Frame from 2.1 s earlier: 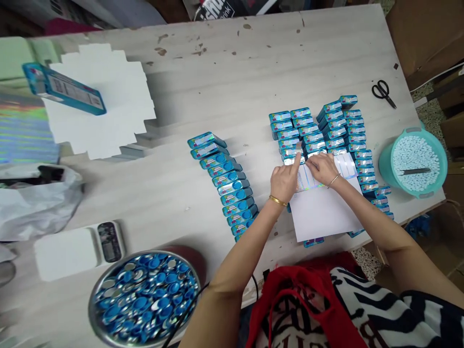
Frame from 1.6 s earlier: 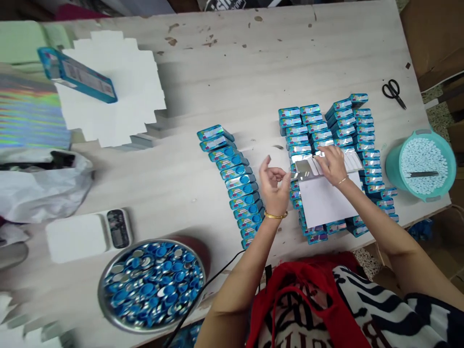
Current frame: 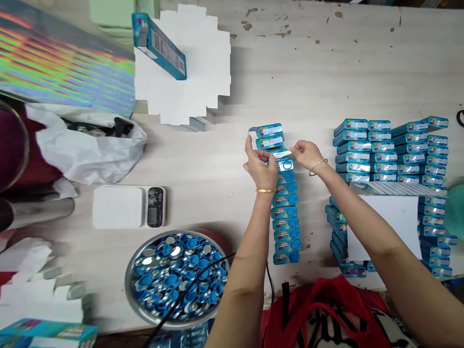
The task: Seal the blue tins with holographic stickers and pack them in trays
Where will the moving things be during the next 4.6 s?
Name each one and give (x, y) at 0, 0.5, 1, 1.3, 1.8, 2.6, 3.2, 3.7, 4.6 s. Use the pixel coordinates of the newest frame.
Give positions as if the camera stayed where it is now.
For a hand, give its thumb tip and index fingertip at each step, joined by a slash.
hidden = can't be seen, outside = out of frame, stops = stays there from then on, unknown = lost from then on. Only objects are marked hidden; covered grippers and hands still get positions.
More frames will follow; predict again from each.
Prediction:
holographic sticker strip: (252, 130) (251, 131) (234, 134) (236, 136) (237, 137) (235, 140) (267, 155) (282, 166) (281, 168)
left hand: (272, 157)/(250, 135) (271, 157)/(247, 134) (271, 156)/(233, 140) (272, 156)/(234, 141) (271, 156)/(235, 142) (271, 157)/(233, 145) (265, 168)/(259, 168) (273, 168)/(270, 172) (292, 163)/(279, 152)
right hand: (291, 149)/(293, 155) (287, 150)/(293, 155) (292, 166)/(284, 157) (297, 161)/(293, 151) (282, 148)/(291, 160) (293, 157)/(290, 150) (310, 154)/(297, 159) (295, 163)/(297, 170) (315, 180)/(305, 169)

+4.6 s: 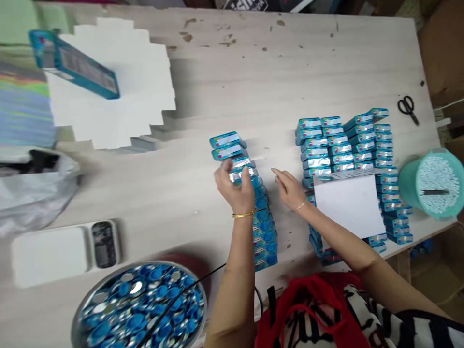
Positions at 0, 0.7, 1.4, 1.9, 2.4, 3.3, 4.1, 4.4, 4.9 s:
white-backed sticker sheet: (349, 205) (355, 204) (348, 213) (345, 215) (351, 222) (346, 205) stops
holographic sticker strip: hidden hidden hidden hidden (325, 189) (260, 198) (252, 182) stops
holographic sticker strip: hidden hidden hidden (323, 193) (324, 167) (215, 180) (209, 165) (209, 164) (194, 178)
left hand: (251, 167)/(236, 158) (330, 170)/(327, 160) (319, 179)/(322, 176) (320, 205)/(318, 201) (315, 186)/(320, 169) (249, 197)/(217, 189) (242, 185)/(212, 172) (243, 185)/(213, 173) (245, 184)/(201, 181)
right hand: (279, 180)/(268, 171) (352, 176)/(348, 180) (327, 174)/(324, 181) (326, 173)/(323, 178) (325, 175)/(324, 183) (266, 190)/(274, 198) (260, 176)/(267, 182) (258, 175)/(265, 181) (258, 175)/(266, 185)

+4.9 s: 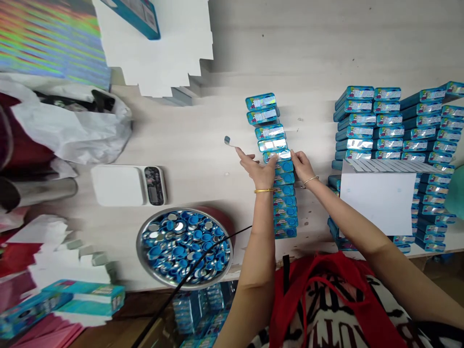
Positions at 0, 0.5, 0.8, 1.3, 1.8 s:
holographic sticker strip: (228, 141) (255, 169) (282, 174) (282, 171) (283, 168)
left hand: (274, 156)/(234, 145) (258, 172)/(252, 173) (273, 175)/(267, 179) (274, 173)/(271, 178) (274, 169)/(273, 174)
right hand: (289, 150)/(294, 162) (316, 150)/(302, 158) (292, 173)/(296, 181) (296, 167)/(297, 178) (292, 164)/(297, 174)

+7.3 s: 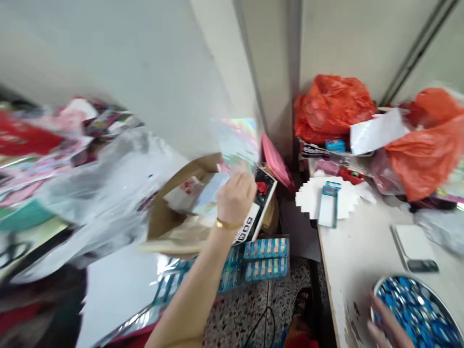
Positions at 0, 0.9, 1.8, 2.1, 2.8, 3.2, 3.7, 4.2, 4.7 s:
full holographic sticker sheet: (238, 145) hidden hidden hidden outside outside outside outside outside

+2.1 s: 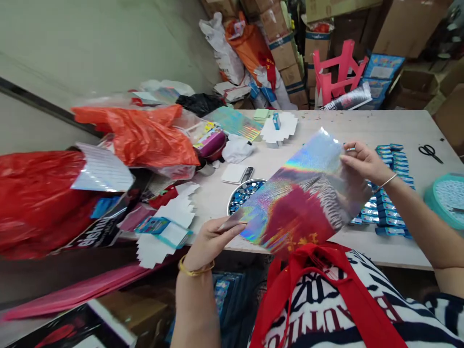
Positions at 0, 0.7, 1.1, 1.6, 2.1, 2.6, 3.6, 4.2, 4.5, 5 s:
full holographic sticker sheet: (301, 196) (311, 224) (310, 227) (320, 229) (315, 228) (353, 226) (347, 221) (347, 222) (349, 224) (352, 215)
holographic sticker strip: hidden hidden hidden hidden hidden hidden hidden hidden (369, 191) (362, 181)
left hand: (243, 229)/(242, 233) (290, 227)/(286, 217) (320, 216)/(317, 215) (319, 209)/(314, 213) (313, 205)/(306, 209) (343, 198)/(335, 192) (358, 190)/(357, 195) (367, 190)/(366, 192) (367, 192)/(366, 195) (359, 181)/(354, 185)
right hand: (341, 156)/(339, 148) (349, 214)/(346, 217) (327, 218)/(323, 204) (325, 211)/(320, 215) (335, 209)/(334, 213) (359, 199)/(363, 204) (369, 188)/(370, 197) (373, 183)/(373, 195) (372, 182)/(373, 195) (373, 179)/(366, 183)

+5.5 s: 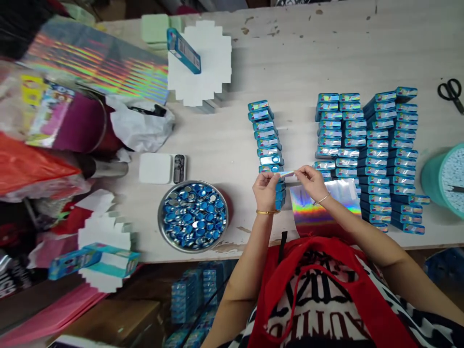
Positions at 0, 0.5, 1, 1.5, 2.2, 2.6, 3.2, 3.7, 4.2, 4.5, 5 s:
holographic sticker strip: (287, 174) (273, 159) (273, 160) stops
holographic sticker strip: hidden hidden hidden hidden hidden (359, 192) (319, 185) (273, 170) stops
left hand: (278, 173)/(273, 177) (264, 159)/(261, 162) (266, 161)/(262, 162) (268, 160)/(245, 150) (344, 185)/(341, 183) (354, 199)/(353, 199) (313, 183)/(304, 185) (264, 172)/(262, 174) (266, 171)/(261, 171) (266, 170)/(249, 166) (338, 186)/(335, 180)
right hand: (294, 170)/(298, 178) (278, 154)/(286, 161) (279, 157)/(282, 162) (283, 168)/(279, 155) (355, 182)/(356, 189) (355, 179)/(357, 187) (327, 186)/(322, 191) (281, 168)/(284, 176) (280, 168)/(279, 170) (281, 177)/(274, 169) (344, 174)/(341, 174)

